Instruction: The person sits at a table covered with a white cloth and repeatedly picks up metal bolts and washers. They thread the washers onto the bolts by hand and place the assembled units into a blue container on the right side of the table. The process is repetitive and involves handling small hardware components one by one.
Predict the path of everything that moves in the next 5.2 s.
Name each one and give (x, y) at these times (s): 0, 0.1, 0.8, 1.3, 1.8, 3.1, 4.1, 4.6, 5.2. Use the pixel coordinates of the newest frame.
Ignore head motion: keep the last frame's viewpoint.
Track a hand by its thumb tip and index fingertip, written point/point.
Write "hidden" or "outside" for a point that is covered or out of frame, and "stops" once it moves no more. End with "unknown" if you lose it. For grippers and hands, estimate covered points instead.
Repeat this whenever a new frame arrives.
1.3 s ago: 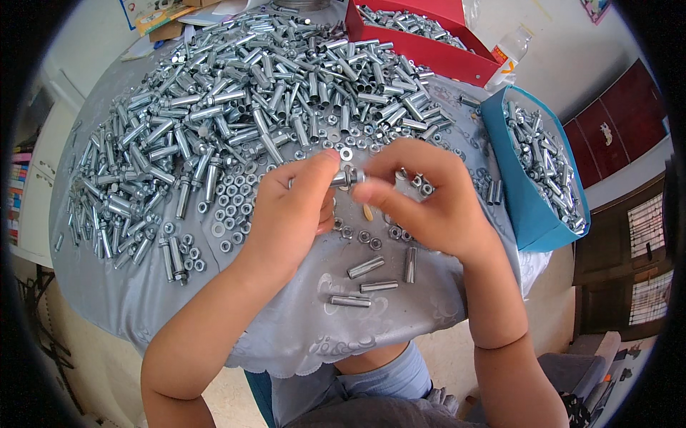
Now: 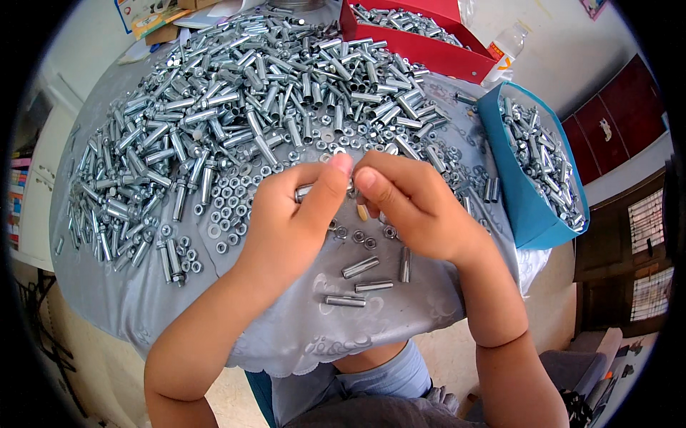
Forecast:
silver metal anchor sleeve: hidden hidden hidden hidden hidden (288, 112) (317, 174) (303, 143) (329, 148)
silver threaded bolt: hidden hidden hidden hidden hidden hidden (374, 157) (347, 154) (325, 140)
left hand: (347, 163)/(346, 199) (373, 194)/(362, 209) (241, 90)/(211, 47) (325, 148)/(315, 106) (314, 140)/(300, 95) (306, 125)/(299, 103) (318, 187)/(331, 155) (302, 144)/(304, 126) (332, 164)/(321, 127)
right hand: (361, 178)/(370, 192) (394, 135)/(391, 172) (398, 127)/(403, 152) (402, 131)/(409, 121) (397, 136)/(405, 125) (386, 143)/(389, 135) (384, 164)/(370, 148) (371, 156)/(367, 160) (375, 137)/(320, 162)

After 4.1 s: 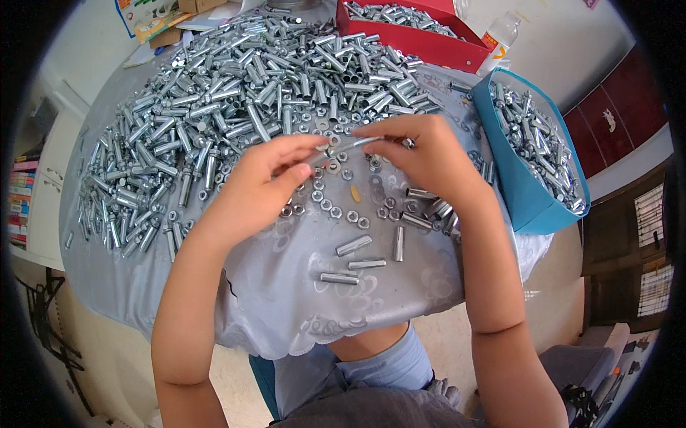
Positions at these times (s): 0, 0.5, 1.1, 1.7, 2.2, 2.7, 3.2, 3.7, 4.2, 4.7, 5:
silver metal anchor sleeve: (312, 158) (298, 129) (319, 131) (317, 164) (299, 163) (292, 166) (300, 161) (307, 157) (313, 153) (321, 146) (317, 140)
silver threaded bolt: (366, 141) (339, 138) (314, 123) hidden hidden hidden hidden hidden hidden hidden hidden
small metal washer: hidden hidden hidden hidden hidden hidden hidden hidden (330, 149) (338, 138) (332, 133)
left hand: (313, 171)/(325, 141) (295, 129)/(298, 114) (321, 145)/(311, 112) (332, 170)/(330, 161) (333, 161)/(310, 164) (321, 144)/(305, 173) (274, 121)/(285, 143) (282, 119)/(289, 144) (305, 130)/(302, 169) (315, 126)/(314, 165) (328, 123)/(327, 169)
right hand: (375, 148)/(362, 133) (361, 139)/(358, 144) (358, 118)/(312, 145) (339, 142)/(336, 207) (344, 149)/(351, 190) (345, 152)/(351, 175) (344, 166)/(351, 151) (340, 170)/(347, 161) (333, 152)/(340, 144) (344, 138)/(346, 132) (351, 130)/(349, 129)

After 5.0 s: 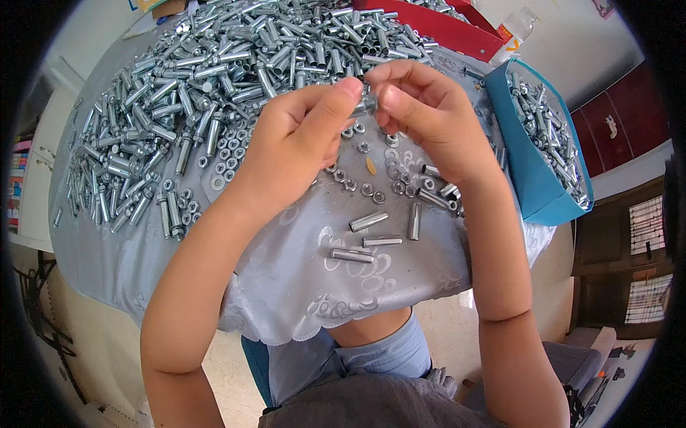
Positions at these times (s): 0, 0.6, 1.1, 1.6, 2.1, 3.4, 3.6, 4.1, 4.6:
silver metal anchor sleeve: (337, 102) (330, 86) (236, 48) (263, 55) (280, 56) (325, 115) (331, 117) (311, 96) (312, 99)
small metal washer: (354, 97) (340, 83) hidden hidden hidden (337, 114) hidden hidden hidden
left hand: (353, 85)/(346, 135) (324, 56)/(323, 115) (230, 26)/(232, 72) (252, 29)/(256, 82) (263, 36)/(275, 90) (323, 87)/(311, 133) (328, 91)/(311, 141) (309, 74)/(288, 118) (308, 78)/(294, 119)
right hand: (377, 95)/(371, 95) (352, 111)/(354, 82) (315, 135)/(305, 109) (310, 123)/(303, 111) (321, 127)/(321, 118) (360, 116)/(360, 114) (352, 130)/(359, 118) (347, 143)/(344, 119) (356, 114)/(350, 107)

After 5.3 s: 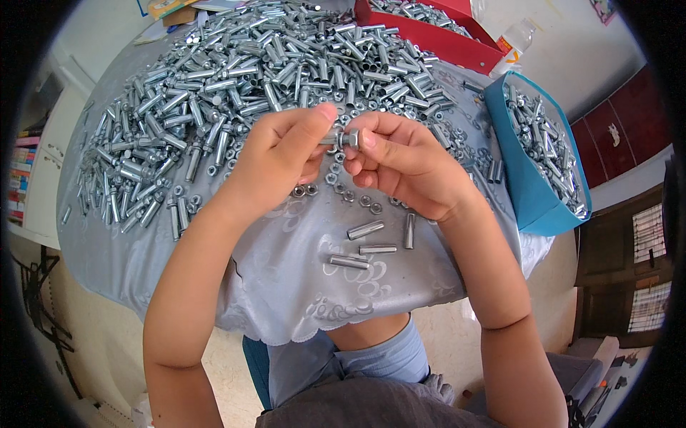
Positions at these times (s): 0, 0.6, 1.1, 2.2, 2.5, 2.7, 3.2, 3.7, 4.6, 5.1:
silver metal anchor sleeve: (327, 139) (330, 129) (335, 132) (324, 121) (325, 126) (325, 126) (334, 131) (335, 134) (336, 141) (340, 138)
small metal washer: (340, 139) (341, 128) (346, 131) (339, 125) (337, 123) (336, 124) (345, 129) (347, 132) (346, 140) hidden
silver hex nut: hidden hidden hidden (354, 169) (365, 118) (352, 124) (356, 128) (356, 132) (354, 140) hidden
left hand: (329, 106)/(314, 153) (328, 103)/(311, 150) (331, 108)/(319, 153) (321, 97)/(300, 144) (323, 101)/(299, 144) (325, 99)/(304, 145) (330, 104)/(317, 152) (332, 106)/(323, 154) (334, 114)/(322, 160) (333, 113)/(324, 162)
right hand: (369, 132)/(347, 130) (352, 140)/(355, 133) (361, 161)/(368, 134) (363, 178)/(359, 161) (368, 133)/(369, 111) (358, 140)/(354, 116) (361, 138)/(370, 126) (358, 153)/(368, 121) (353, 151)/(358, 139) (352, 140)/(357, 155)

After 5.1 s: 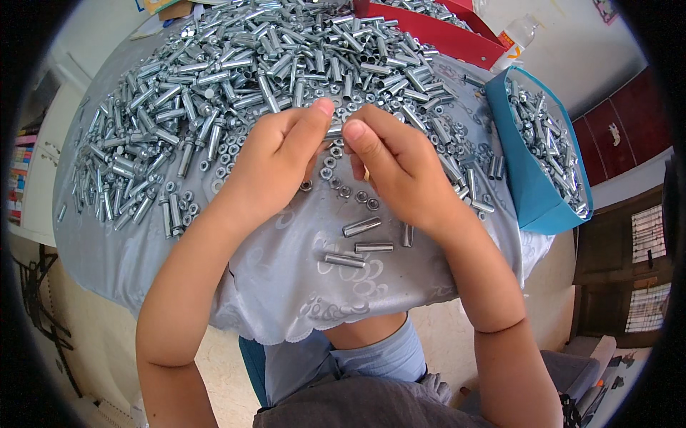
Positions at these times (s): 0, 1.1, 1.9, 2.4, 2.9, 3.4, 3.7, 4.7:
silver sleeve anchor bolt: hidden hidden hidden hidden (329, 92) (340, 94) (353, 103) hidden
left hand: (326, 106)/(317, 157) (233, 53)/(201, 44) (306, 84)/(313, 62) (317, 83)/(322, 72) (324, 84)/(317, 59) (339, 94)/(332, 74) (356, 113)/(348, 100) (342, 93)/(347, 119)
right hand: (346, 133)/(351, 149) (428, 72)/(408, 98) (406, 109)/(395, 99) (384, 133)/(381, 119) (359, 118)/(358, 110) (357, 124)/(362, 110) (367, 121)/(373, 103) (367, 117)/(365, 105)

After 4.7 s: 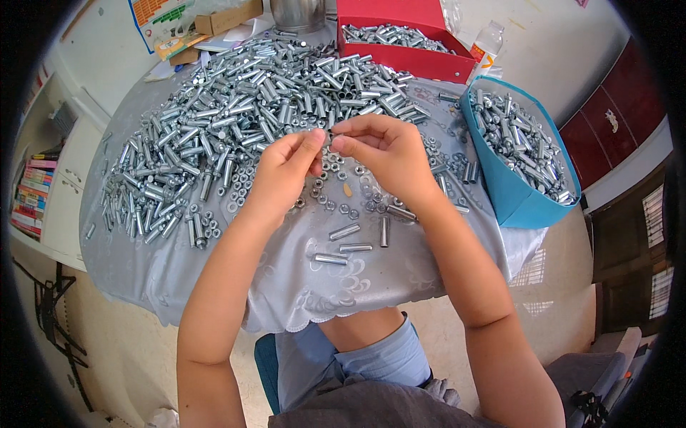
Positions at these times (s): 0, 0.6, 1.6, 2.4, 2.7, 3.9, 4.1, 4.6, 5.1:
silver sleeve anchor bolt: hidden (305, 134) (314, 142) (317, 144) (318, 145) (325, 152) (320, 149) (317, 139) (301, 127)
left hand: (318, 128)/(328, 148) (297, 119)/(294, 159) (309, 123)/(304, 161) unknown
right hand: (338, 144)/(337, 135) (365, 158)/(366, 149) (373, 164)/(370, 155) (380, 162)/(381, 156) (365, 163)/(367, 155) (348, 142)/(340, 137) (342, 142)/(338, 137) (371, 110)/(352, 103) (365, 132)/(357, 120)

